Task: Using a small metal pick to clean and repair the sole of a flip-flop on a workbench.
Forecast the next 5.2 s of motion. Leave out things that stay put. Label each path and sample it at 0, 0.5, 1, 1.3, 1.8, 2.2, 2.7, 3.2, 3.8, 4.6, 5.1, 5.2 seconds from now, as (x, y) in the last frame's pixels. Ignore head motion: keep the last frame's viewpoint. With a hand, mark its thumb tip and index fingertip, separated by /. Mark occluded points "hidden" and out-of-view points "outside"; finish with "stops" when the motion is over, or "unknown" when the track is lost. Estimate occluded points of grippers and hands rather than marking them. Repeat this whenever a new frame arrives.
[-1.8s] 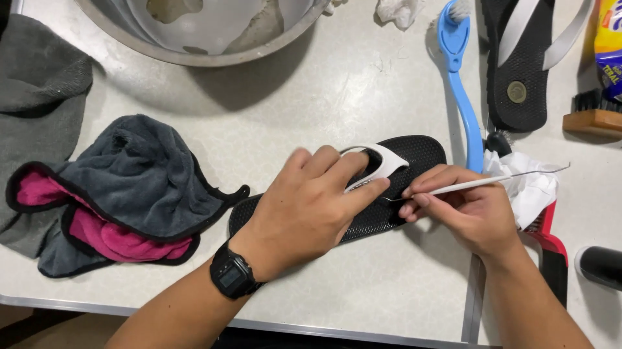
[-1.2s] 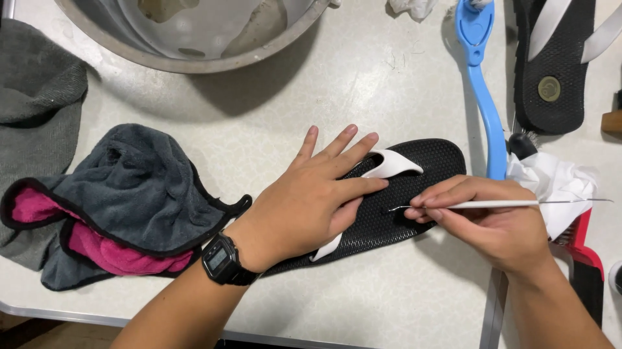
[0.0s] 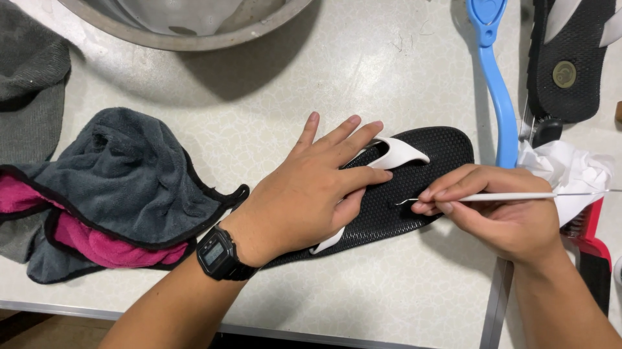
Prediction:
black flip-flop with white straps: (355, 196) (354, 196) (387, 188) (373, 221) (378, 219) (373, 220) (374, 220) (373, 220) (373, 227) (373, 223) (379, 218) (378, 218)
metal pick with white handle: (505, 197) (508, 198) (597, 200) outside (536, 187) (508, 188) (511, 199) (524, 199) outside (522, 204) (525, 215) (524, 213)
left hand: (360, 193)/(388, 180) (361, 194)/(389, 180) (366, 233)/(378, 195) (356, 213)/(358, 191) (362, 209)/(390, 161) (360, 208)/(391, 160) (361, 209)/(392, 160) (362, 209)/(394, 162) (360, 215)/(394, 163) (361, 211)/(393, 161) stops
right hand: (439, 206)/(438, 203) (442, 208)/(441, 203) (621, 197)/(603, 177) (616, 185)/(588, 178) (468, 192)/(472, 194) (445, 184)/(452, 190) (444, 196)/(453, 203) (462, 198)/(474, 205) outside/(602, 147) (458, 194)/(455, 200) (456, 211)/(446, 214) (455, 210)/(444, 215)

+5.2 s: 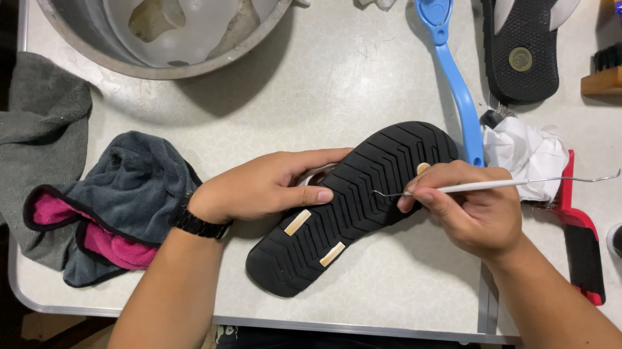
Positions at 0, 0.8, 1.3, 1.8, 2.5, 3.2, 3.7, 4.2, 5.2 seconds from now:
metal pick with white handle: (481, 185) (491, 191) (497, 205) (511, 206) (458, 231) (464, 217) (470, 197) (490, 196) (430, 261)
right hand: (420, 189)/(413, 196) (429, 200)/(425, 211) (434, 208)/(429, 218) (445, 209)/(438, 219) (404, 234)/(398, 238) (398, 217)/(401, 219) (405, 204)/(407, 206) (421, 199)/(416, 198) (368, 235)/(356, 231)

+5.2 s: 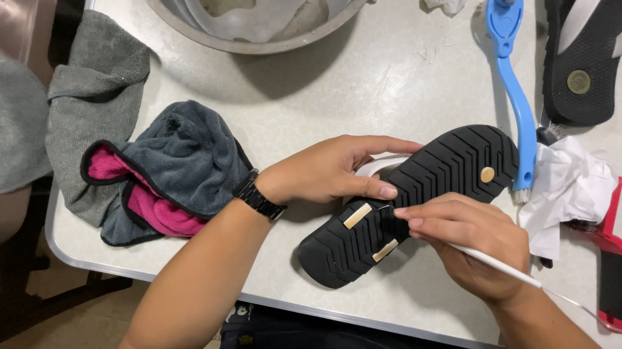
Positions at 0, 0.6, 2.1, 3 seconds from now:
metal pick with white handle: (486, 260) (478, 263) (408, 304) (427, 299)
right hand: (419, 229)/(409, 223) (420, 238)/(403, 232) (378, 263)/(396, 265) (391, 266)/(396, 256)

